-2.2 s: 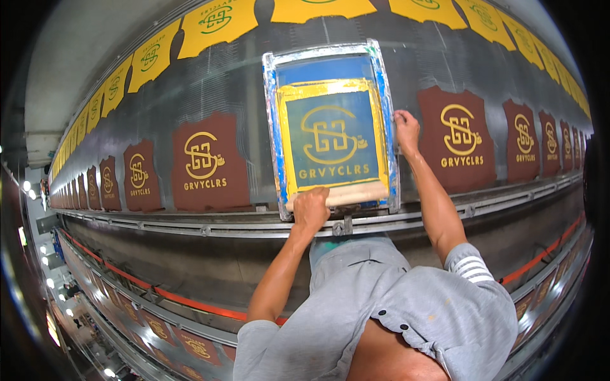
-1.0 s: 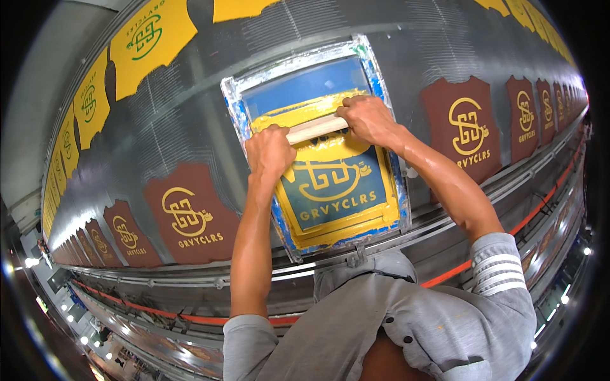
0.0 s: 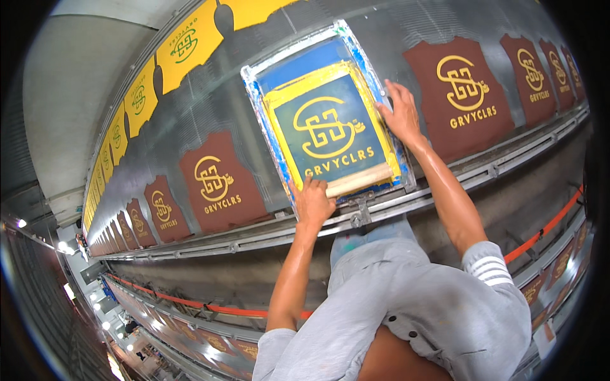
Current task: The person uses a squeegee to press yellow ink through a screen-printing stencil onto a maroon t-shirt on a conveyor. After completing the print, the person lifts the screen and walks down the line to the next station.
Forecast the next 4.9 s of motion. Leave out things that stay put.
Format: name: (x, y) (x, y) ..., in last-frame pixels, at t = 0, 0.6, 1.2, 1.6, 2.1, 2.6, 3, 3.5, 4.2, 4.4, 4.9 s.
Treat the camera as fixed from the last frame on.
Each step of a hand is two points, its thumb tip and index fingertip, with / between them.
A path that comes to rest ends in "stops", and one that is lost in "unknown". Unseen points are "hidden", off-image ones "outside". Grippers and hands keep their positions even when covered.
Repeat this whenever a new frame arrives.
blue screen-printing frame: (324, 122) (246, 153) (231, 170) (226, 168) (226, 168) (226, 168) (226, 168) (216, 171) (183, 193) (183, 191) (175, 198)
wooden squeegee: (351, 182) (274, 211) (252, 225) (246, 207) (216, 153) (236, 209) (237, 222) (232, 222) (197, 234) (198, 225) (175, 193)
left hand: (331, 197)/(326, 188) (261, 220)/(262, 209) (233, 232)/(236, 222) (226, 213)/(228, 207) (203, 161)/(207, 157) (223, 217)/(227, 207) (232, 227)/(231, 220) (221, 229)/(224, 222) (189, 240)/(191, 233) (187, 230)/(190, 225) (167, 199)/(170, 196)
right hand: (374, 107)/(381, 90) (301, 120)/(304, 119) (264, 142)/(269, 140) (244, 152)/(252, 145) (232, 144)/(232, 141) (252, 208)/(247, 202) (245, 204)/(245, 189) (242, 143)/(250, 139) (200, 178)/(205, 174) (196, 179)/(200, 176) (183, 191)/(186, 187)

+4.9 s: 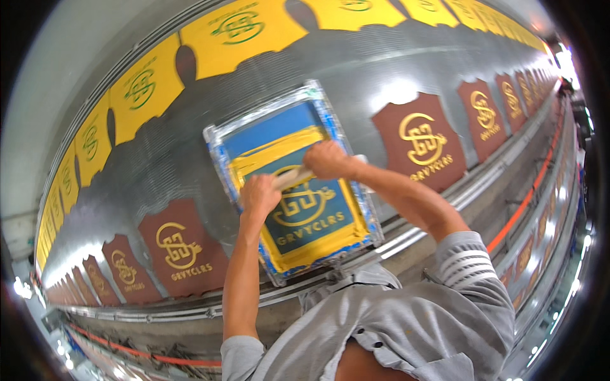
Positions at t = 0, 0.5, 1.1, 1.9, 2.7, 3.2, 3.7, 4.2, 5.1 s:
blue screen-printing frame: (294, 184) (294, 184) (294, 184) (205, 217) (184, 227) (186, 231) (186, 231) (186, 231) (137, 253)
wooden squeegee: (291, 177) (291, 191) (315, 251) (233, 276) (211, 270) (167, 216) (183, 251) (202, 287) (157, 295)
left hand: (271, 188)/(274, 184) (265, 205)/(268, 192) (294, 261)/(293, 249) (224, 285)/(223, 273) (194, 277)/(195, 272) (153, 226)/(157, 223) (168, 259)/(171, 249) (189, 294)/(190, 283) (153, 300)/(152, 293)
right hand: (316, 170)/(317, 165) (323, 181)/(318, 176) (338, 246)/(335, 229) (256, 196)/(254, 193) (218, 211)/(220, 209) (187, 206)/(185, 204) (204, 247)/(201, 245) (221, 292)/(218, 283) (154, 240)/(158, 236)

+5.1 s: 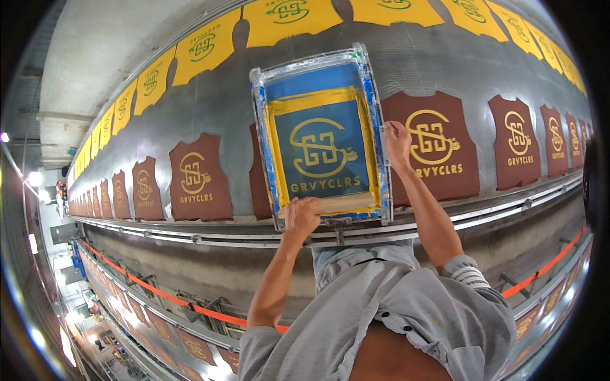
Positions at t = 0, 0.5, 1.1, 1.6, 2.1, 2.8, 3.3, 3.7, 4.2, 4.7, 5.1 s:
blue screen-printing frame: (321, 141) (313, 146) (307, 149) (307, 149) (307, 149) (295, 143) (212, 156) (214, 162) (209, 162) stops
wooden squeegee: (332, 205) (318, 199) (306, 131) (301, 147) (305, 216) (298, 211) (211, 213) (211, 214) (207, 178) (202, 147) (203, 196)
left hand: (317, 211)/(322, 200) (298, 205)/(299, 202) (285, 135)/(286, 133) (278, 154)/(284, 145) (282, 221)/(289, 208) (276, 215)/(279, 204) (197, 215)/(201, 208) (196, 216)/(200, 211) (196, 179)/(199, 177) (187, 153)/(193, 148) (190, 200)/(195, 191)
right hand: (390, 124)/(388, 124) (373, 128)/(373, 127) (330, 128)/(330, 126) (330, 147)/(328, 145) (330, 220)/(329, 212) (349, 123)/(350, 129) (237, 150)/(244, 152) (240, 148)/(247, 151) (212, 169)/(216, 166) (216, 145)/(216, 143) (217, 198)/(216, 195)

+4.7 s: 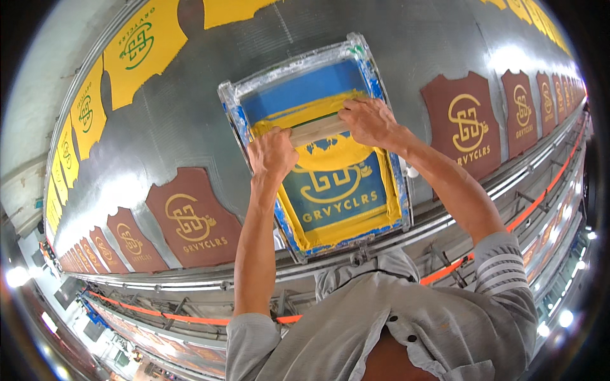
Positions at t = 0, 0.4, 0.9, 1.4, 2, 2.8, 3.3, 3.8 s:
blue screen-printing frame: (319, 152) (319, 152) (319, 152) (280, 158) (199, 192) (199, 200) stops
wooden squeegee: (317, 130) (338, 205) (345, 219) (312, 232) (222, 253) (207, 225) (184, 190) (221, 261)
left hand: (285, 147)/(289, 136) (310, 219)/(312, 203) (323, 232)/(320, 222) (293, 242)/(295, 231) (209, 259)/(212, 250) (194, 229)/(195, 218) (169, 203)/(171, 193) (205, 264)/(205, 255)
right hand: (352, 124)/(348, 121) (371, 201)/(368, 197) (383, 171)/(390, 149) (366, 137)/(363, 133) (242, 177)/(245, 174) (209, 212)/(210, 201) (205, 187)/(204, 183) (242, 260)/(238, 255)

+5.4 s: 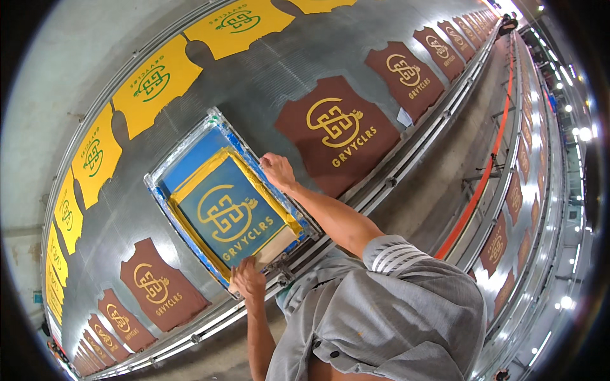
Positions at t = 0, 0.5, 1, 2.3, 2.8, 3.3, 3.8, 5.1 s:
blue screen-printing frame: (227, 202) (225, 204) (225, 204) (223, 206) (153, 266) (154, 275) stops
wooden squeegee: (268, 253) (257, 234) (204, 187) (267, 254) (196, 309) (192, 314) (179, 292) (184, 317)
left hand: (253, 270)/(253, 259) (239, 242)/(237, 241) (188, 205)/(190, 199) (255, 267)/(253, 258) (188, 317)/(187, 309) (182, 321)/(183, 316) (166, 295)/(166, 293) (176, 322)/(175, 319)
right hand: (264, 160)/(264, 162) (244, 183)/(246, 175) (225, 169)/(222, 169) (263, 155)/(264, 154) (177, 237)/(181, 234) (174, 240)/(178, 238) (159, 267)/(160, 253) (193, 316)/(190, 307)

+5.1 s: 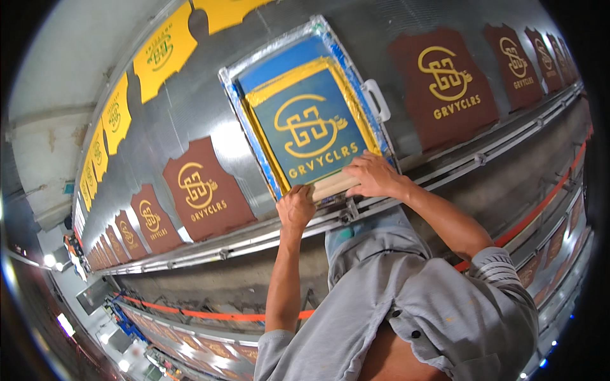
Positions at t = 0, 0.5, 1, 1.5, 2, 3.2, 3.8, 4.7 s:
blue screen-printing frame: (307, 116) (302, 118) (203, 168) (207, 174) (197, 178) (197, 178) (186, 183) (160, 203)
wooden squeegee: (331, 186) (334, 185) (231, 221) (231, 217) (210, 185) (221, 226) (212, 232) (177, 236)
left hand: (310, 193)/(309, 190) (315, 194)/(318, 186) (218, 230)/(221, 222) (216, 223)/(218, 220) (199, 190)/(202, 186) (213, 234)/(213, 227) (202, 238)/(203, 230) (168, 242)/(168, 237)
right hand: (353, 184)/(351, 171) (362, 77)/(363, 77) (243, 140)/(247, 140) (240, 142)/(245, 141) (217, 180)/(218, 170) (234, 228)/(232, 216) (211, 153)/(218, 154) (169, 190)/(176, 188)

